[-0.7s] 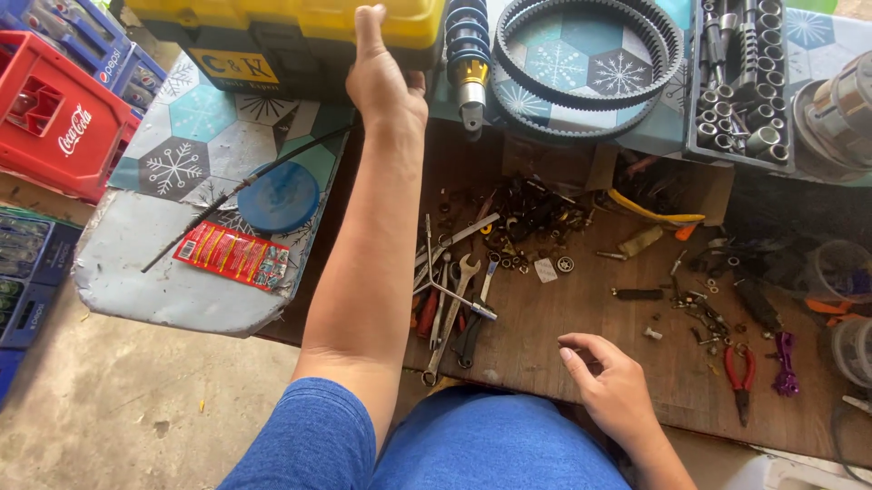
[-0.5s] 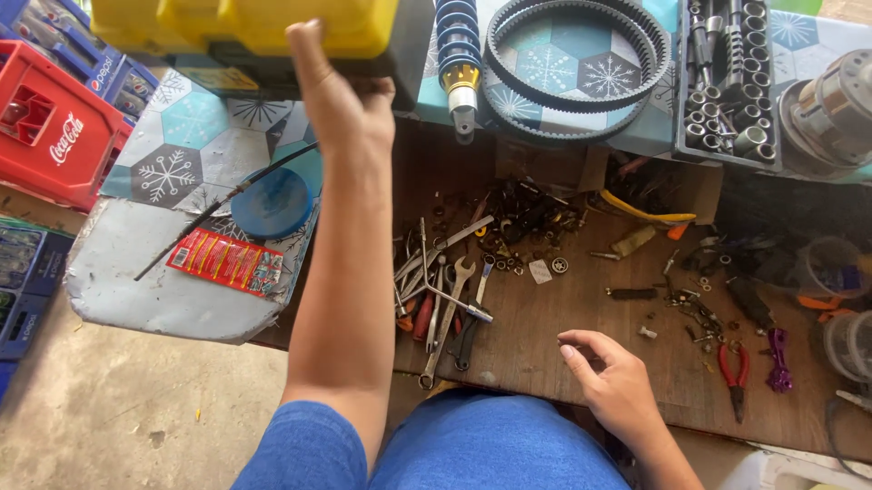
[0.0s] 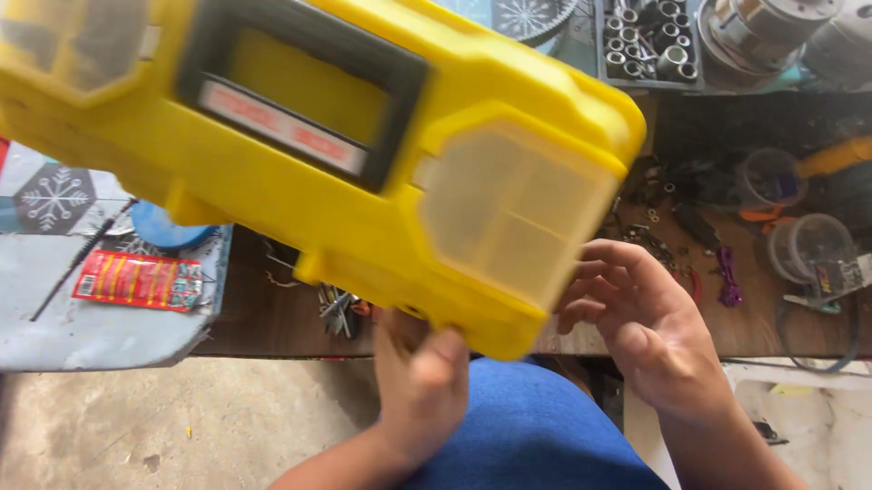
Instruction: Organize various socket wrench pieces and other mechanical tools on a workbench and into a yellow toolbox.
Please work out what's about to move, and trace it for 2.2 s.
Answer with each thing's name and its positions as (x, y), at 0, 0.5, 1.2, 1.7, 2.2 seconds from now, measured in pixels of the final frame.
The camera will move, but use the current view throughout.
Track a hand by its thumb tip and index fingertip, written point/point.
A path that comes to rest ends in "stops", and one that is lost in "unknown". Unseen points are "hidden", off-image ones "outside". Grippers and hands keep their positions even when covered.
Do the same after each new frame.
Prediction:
yellow plastic toolbox: (320, 136) (550, 225) (599, 289) (593, 295) (588, 307)
left hand: (449, 330)/(444, 270) (637, 358)/(604, 314) (612, 388)/(589, 377) (458, 307)/(456, 298) (466, 293)/(482, 291)
right hand: (620, 327)/(582, 253) (709, 310)/(675, 267) (737, 292)/(697, 249) (713, 295)/(716, 275) (604, 370)/(586, 357)

